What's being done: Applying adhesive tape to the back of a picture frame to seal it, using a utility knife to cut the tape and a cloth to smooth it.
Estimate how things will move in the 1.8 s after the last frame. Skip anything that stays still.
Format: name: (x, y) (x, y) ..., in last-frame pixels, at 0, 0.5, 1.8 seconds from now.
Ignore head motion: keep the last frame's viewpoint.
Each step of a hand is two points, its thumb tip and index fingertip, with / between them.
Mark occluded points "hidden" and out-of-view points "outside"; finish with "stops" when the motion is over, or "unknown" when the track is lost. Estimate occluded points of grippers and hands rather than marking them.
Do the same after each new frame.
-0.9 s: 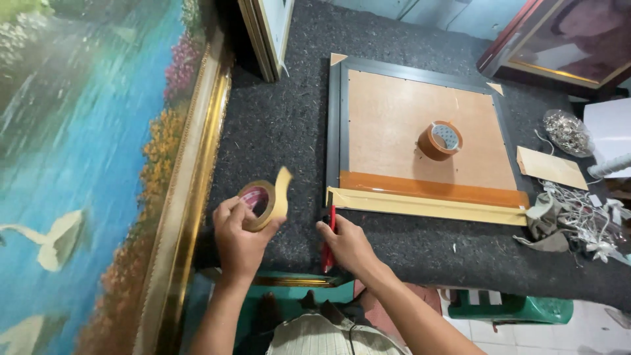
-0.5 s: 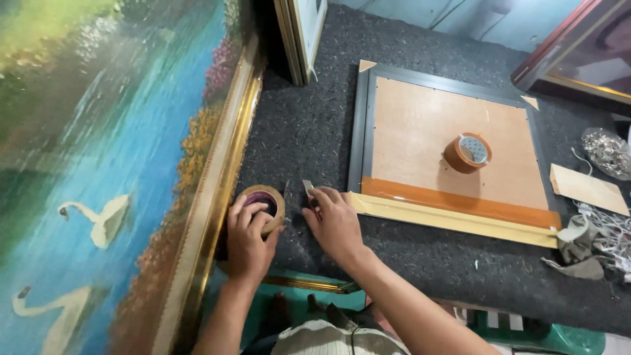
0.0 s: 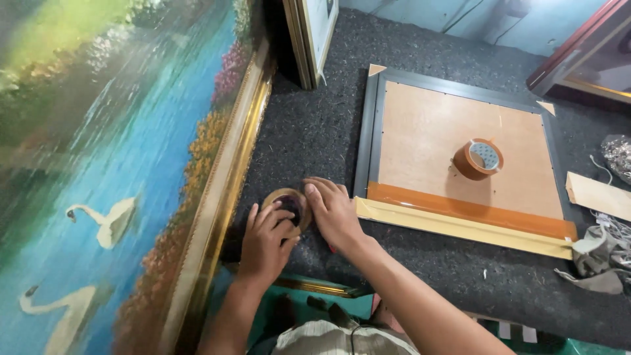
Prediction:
red utility knife: (325, 233) (333, 196) (333, 196)
orange-brown packing tape roll: (478, 159) (478, 159) (323, 169)
left hand: (296, 236)/(295, 232) (375, 217)/(375, 207) (344, 186)/(337, 170)
right hand: (311, 185)/(302, 183) (469, 220)/(457, 220) (533, 204)/(527, 201)

